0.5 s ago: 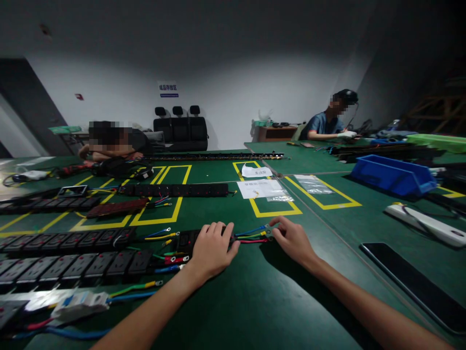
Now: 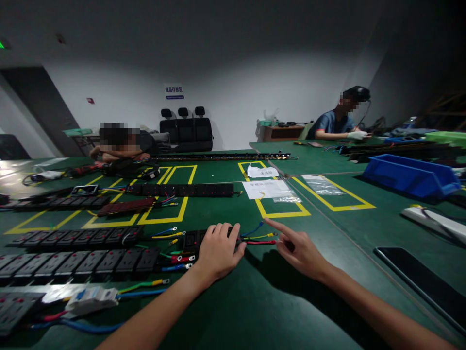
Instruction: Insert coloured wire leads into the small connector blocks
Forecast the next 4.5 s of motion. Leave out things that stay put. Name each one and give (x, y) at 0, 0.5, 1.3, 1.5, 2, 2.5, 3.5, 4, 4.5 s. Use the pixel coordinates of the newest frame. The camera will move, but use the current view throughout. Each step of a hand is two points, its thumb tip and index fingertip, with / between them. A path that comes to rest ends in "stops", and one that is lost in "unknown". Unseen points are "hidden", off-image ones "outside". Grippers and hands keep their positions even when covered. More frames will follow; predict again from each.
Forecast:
right hand: (277, 242)/(265, 220) (282, 235)/(273, 230) (282, 234)/(273, 225) (281, 236)/(274, 233) (281, 236)/(270, 221) (282, 236)/(272, 224) (280, 241)/(268, 219) (281, 238)/(273, 231) (280, 240)/(269, 219)

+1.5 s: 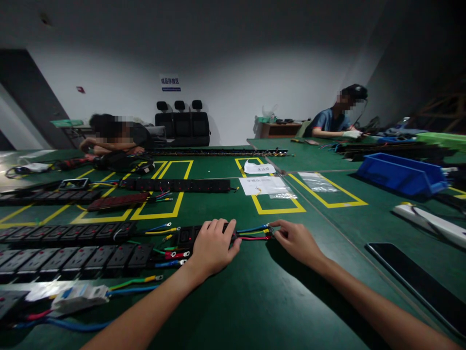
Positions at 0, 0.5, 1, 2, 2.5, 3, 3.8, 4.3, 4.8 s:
right hand: (277, 232)/(269, 228) (277, 232)/(266, 217) (277, 232)/(268, 220) (275, 237)/(264, 215) (276, 234)/(268, 227) (275, 236)/(265, 215) (276, 233)/(267, 220) (276, 232)/(269, 221) (275, 236)/(268, 229)

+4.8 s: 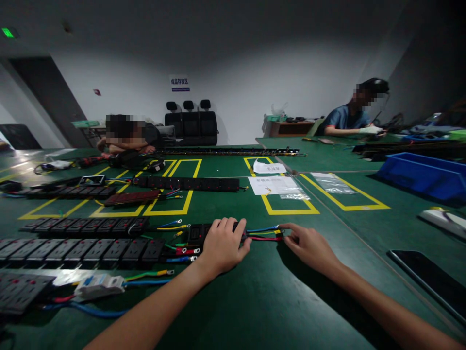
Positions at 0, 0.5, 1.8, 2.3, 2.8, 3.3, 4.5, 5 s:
right hand: (286, 237)/(278, 229) (287, 233)/(278, 222) (287, 234)/(277, 220) (285, 235)/(279, 231) (286, 236)/(276, 217) (285, 241)/(271, 217) (286, 236)/(275, 228) (289, 226)/(282, 217)

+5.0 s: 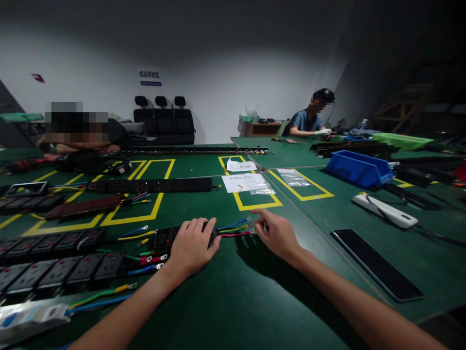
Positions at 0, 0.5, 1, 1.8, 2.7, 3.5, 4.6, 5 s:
right hand: (256, 222)/(251, 214) (250, 229)/(246, 227) (249, 226)/(246, 226) (250, 228)/(251, 225) (250, 222)/(254, 227) (245, 223)/(250, 228) (252, 223)/(254, 220) (251, 225)/(255, 230)

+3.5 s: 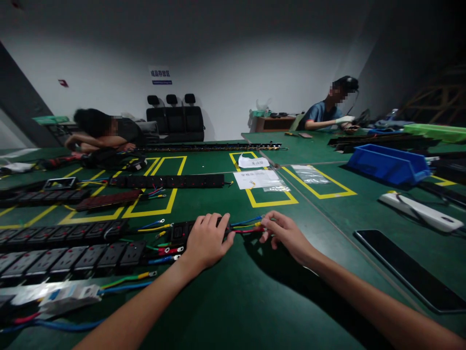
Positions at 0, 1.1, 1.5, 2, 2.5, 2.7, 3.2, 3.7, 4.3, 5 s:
right hand: (260, 219)/(264, 224) (265, 220)/(267, 216) (265, 221)/(268, 226) (265, 221)/(267, 226) (262, 222)/(263, 223) (263, 221)/(263, 222) (262, 222)/(263, 222) (268, 221)/(267, 222) (263, 231)/(268, 234) (265, 229)/(270, 236)

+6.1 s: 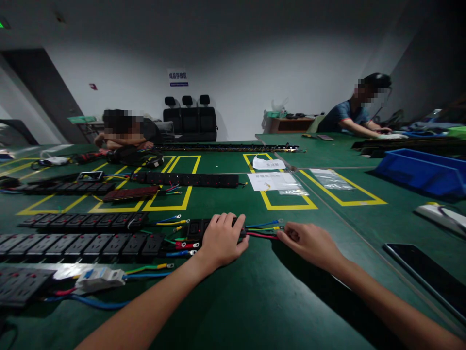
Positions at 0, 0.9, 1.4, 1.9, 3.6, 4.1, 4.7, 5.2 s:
short black socket block with coloured wire leads: (216, 229) (217, 229) (216, 230) (215, 229) (122, 201) (128, 205) stops
dark red socket block with coloured wire leads: (130, 193) (130, 193) (130, 193) (130, 193) (130, 193) (134, 193) (139, 189) (149, 173)
left hand: (248, 236)/(244, 217) (244, 237)/(244, 217) (243, 237)/(243, 216) (245, 239)/(242, 211) (137, 194)/(145, 185) (138, 201)/(134, 200) (147, 198)/(155, 189) (161, 184)/(161, 171)
right hand: (278, 232)/(290, 243) (286, 220)/(291, 233) (277, 238)/(276, 242) (276, 236)/(278, 240) (261, 257)/(271, 267) (261, 258)/(272, 268) (262, 255)/(270, 265) (261, 255)/(268, 264)

